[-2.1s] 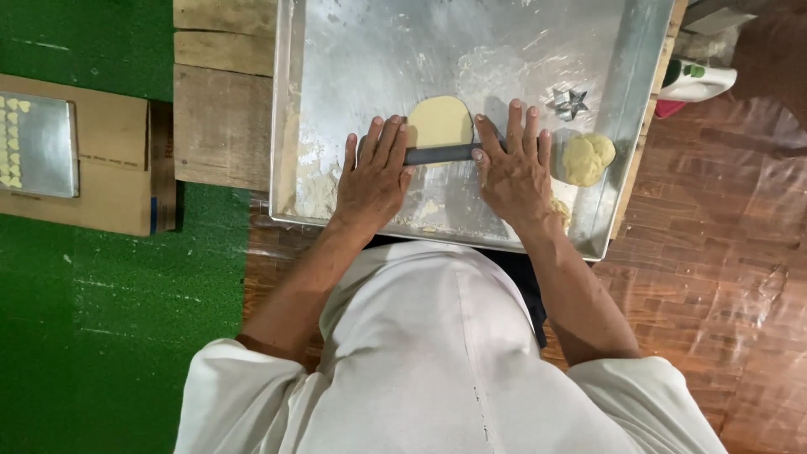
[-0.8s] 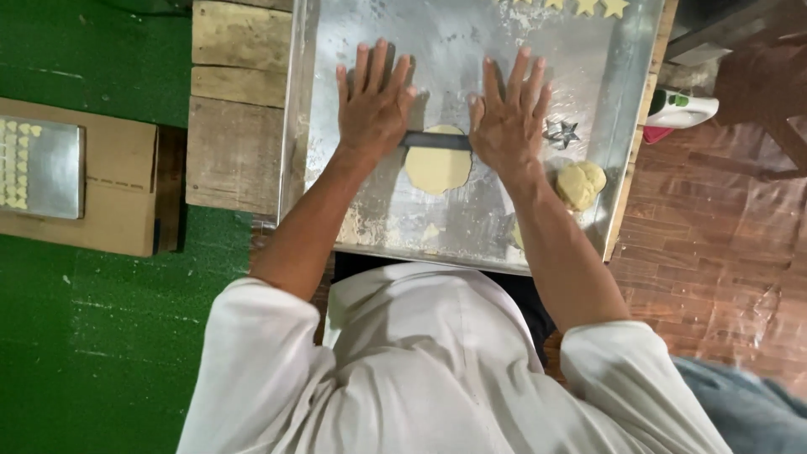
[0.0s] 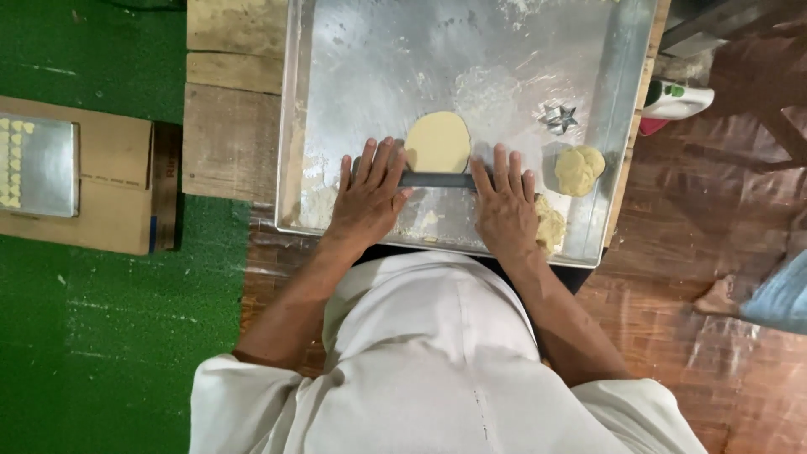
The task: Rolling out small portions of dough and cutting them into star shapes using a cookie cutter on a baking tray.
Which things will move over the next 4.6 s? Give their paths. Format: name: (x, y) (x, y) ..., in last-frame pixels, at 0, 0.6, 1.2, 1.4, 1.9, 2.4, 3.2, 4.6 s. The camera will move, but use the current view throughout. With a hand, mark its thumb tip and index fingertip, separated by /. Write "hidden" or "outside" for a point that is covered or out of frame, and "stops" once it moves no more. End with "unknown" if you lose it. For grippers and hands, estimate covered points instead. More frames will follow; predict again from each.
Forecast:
gray rolling pin: (441, 180) (619, 112) (479, 121) (497, 107) (449, 121) (435, 161) (437, 148) (431, 171)
flat round of dough: (438, 144) (443, 152) (448, 168) (439, 160) (435, 153) stops
left hand: (409, 191)/(402, 152) (450, 126)/(454, 116) (454, 156)/(453, 158) (425, 131)/(427, 127) (393, 101)/(391, 76) (393, 131)/(388, 117) (404, 102)/(398, 67) (403, 154)/(387, 117)
right hand: (478, 196)/(477, 157) (572, 160)/(573, 155) (452, 175)/(463, 157) (455, 164)/(462, 165) (480, 142)/(486, 130) (478, 130)/(477, 102) (477, 101)/(491, 65) (456, 156)/(480, 114)

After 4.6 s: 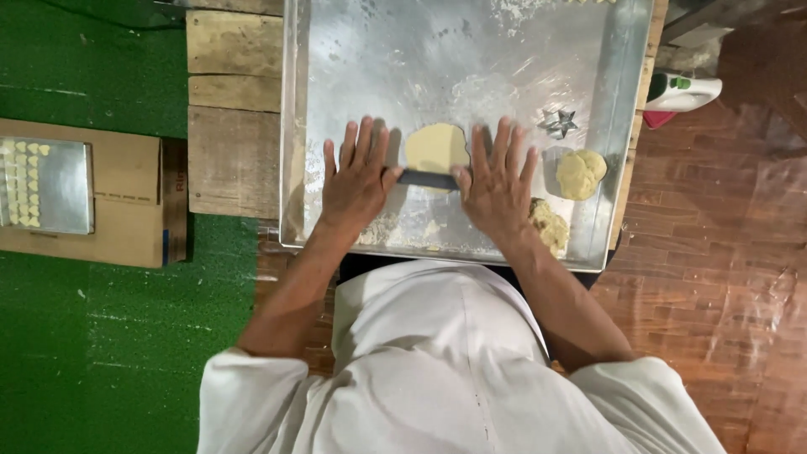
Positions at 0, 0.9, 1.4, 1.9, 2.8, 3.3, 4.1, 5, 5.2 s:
gray rolling pin: (431, 180) (446, 208) stops
metal star cookie cutter: (560, 124) (559, 124) (491, 134) (431, 148) stops
left hand: (402, 166)/(385, 130) (392, 195)/(387, 174) (396, 169)/(406, 145) (396, 171)/(406, 148) (411, 145)/(414, 141) (417, 142)/(429, 131) (380, 126)/(385, 116) (417, 140)/(407, 133) (416, 140)/(404, 128)
right hand: (455, 167)/(477, 124) (561, 145)/(573, 118) (487, 146)/(482, 124) (433, 161)/(427, 141) (430, 158)/(429, 142) (431, 158)/(430, 148) (427, 158)/(427, 140) (435, 142)/(449, 146) (433, 141)/(446, 145)

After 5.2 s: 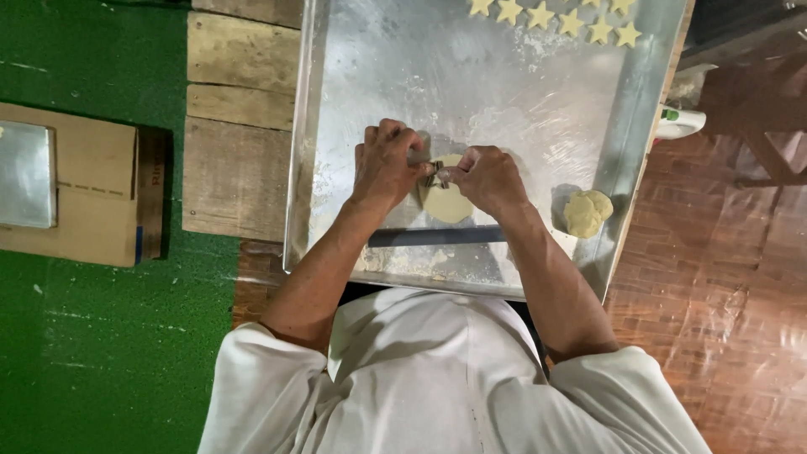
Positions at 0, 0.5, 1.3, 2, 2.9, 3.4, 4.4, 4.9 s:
gray rolling pin: (445, 236) (445, 236) (448, 187) (447, 186) (448, 161) (446, 176) (455, 241) (453, 242)
metal star cookie cutter: (438, 174) (438, 175) (437, 173) (437, 173) (437, 173) (437, 173) (437, 175) (467, 161)
left hand: (429, 169)/(418, 155) (430, 172)/(415, 163) (398, 198)/(395, 181) (398, 196)/(393, 181) (403, 145)/(380, 161) (403, 181)/(385, 164) (409, 238)/(394, 230) (409, 236)/(394, 226)
right hand: (447, 172)/(459, 175) (447, 172)/(462, 178) (486, 197)/(487, 177) (487, 188)/(483, 175) (486, 165)/(479, 153) (483, 185)/(479, 171) (448, 194)/(450, 177) (470, 176)/(476, 162)

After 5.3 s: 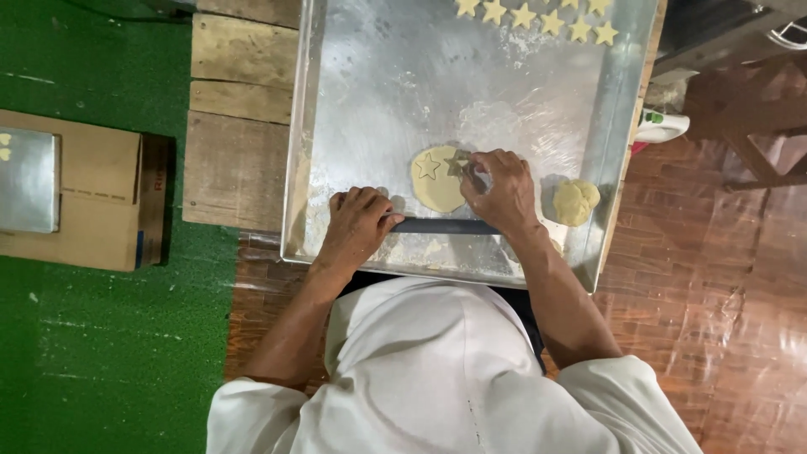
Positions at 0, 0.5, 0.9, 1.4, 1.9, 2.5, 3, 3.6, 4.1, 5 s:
gray rolling pin: (446, 226) (444, 226) (443, 225) (442, 225) (442, 224) (443, 225) (443, 225) (449, 212) (448, 162) (448, 155)
left hand: (401, 218)/(389, 213) (399, 217)/(388, 214) (400, 217)/(388, 213) (399, 215)/(388, 212) (400, 215)/(388, 213) (399, 216)/(388, 213) (401, 216)/(389, 212) (402, 216)/(397, 204) (410, 167)/(404, 152) (412, 161)/(399, 147)
right hand: (464, 175)/(470, 161) (462, 168)/(462, 154) (458, 169)/(460, 154) (458, 169)/(458, 154) (459, 169)/(459, 154) (459, 166)/(459, 152) (459, 167)/(459, 152) (484, 225)/(486, 206) (491, 169)/(483, 153) (478, 162)/(474, 137)

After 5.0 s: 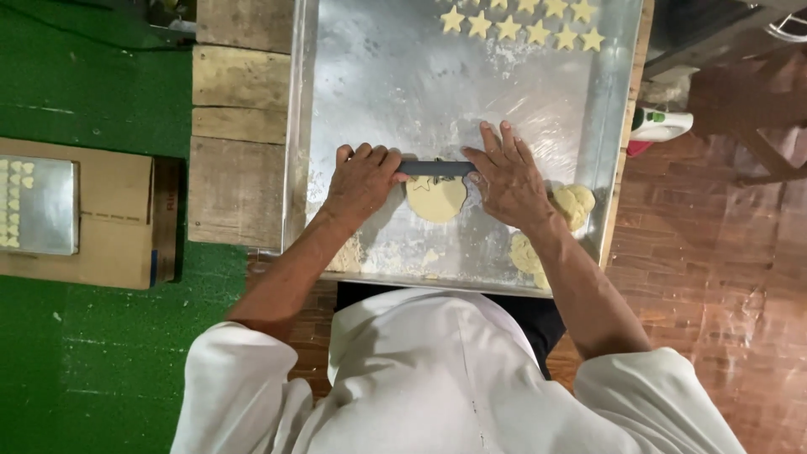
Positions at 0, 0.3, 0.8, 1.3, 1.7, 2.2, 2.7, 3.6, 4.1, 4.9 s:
gray rolling pin: (441, 168) (443, 176) (444, 164) (443, 165) (445, 174) (451, 239) (448, 240) (432, 237) stops
metal star cookie cutter: (441, 175) (441, 175) (441, 175) (441, 175) (441, 175) (441, 175) (442, 175) (466, 192) (451, 188) (456, 186)
left hand: (406, 175)/(394, 162) (406, 185)/(396, 173) (408, 167)/(390, 161) (408, 174)/(394, 158) (406, 183)/(395, 171) (400, 240)/(397, 224) (409, 246)/(401, 231) (429, 214)/(427, 204) (437, 211)/(437, 201) (439, 211)/(437, 201)
right hand: (471, 174)/(466, 149) (472, 186)/(466, 167) (474, 166)/(465, 150) (469, 172)/(465, 156) (469, 184)/(466, 167) (459, 193)/(461, 169) (452, 182)/(450, 169) (472, 197)/(465, 180) (469, 191)/(458, 176) (473, 188)/(461, 163)

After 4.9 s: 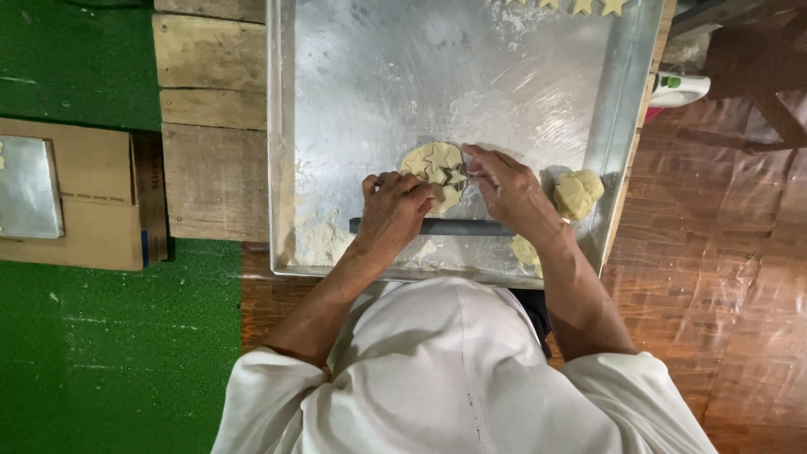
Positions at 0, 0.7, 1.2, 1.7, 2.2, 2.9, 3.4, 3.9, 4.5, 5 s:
gray rolling pin: (429, 227) (429, 227) (429, 227) (429, 227) (444, 230) (450, 184) (449, 182) (451, 169) (454, 175) (450, 180)
left hand: (437, 201)/(435, 190) (437, 196)/(431, 187) (443, 187)/(437, 183) (438, 185)/(442, 181) (403, 243)/(401, 223) (419, 195)/(411, 175) (423, 191)/(400, 177) (422, 146)/(399, 162) (422, 162)/(404, 157) (422, 185)/(397, 170)
right hand: (474, 178)/(461, 153) (477, 176)/(472, 166) (474, 174)/(468, 172) (474, 172)/(469, 171) (483, 235)/(485, 218) (503, 194)/(492, 178) (504, 188)/(489, 171) (507, 178)/(487, 163) (495, 187)/(490, 174) (499, 194)/(492, 183)

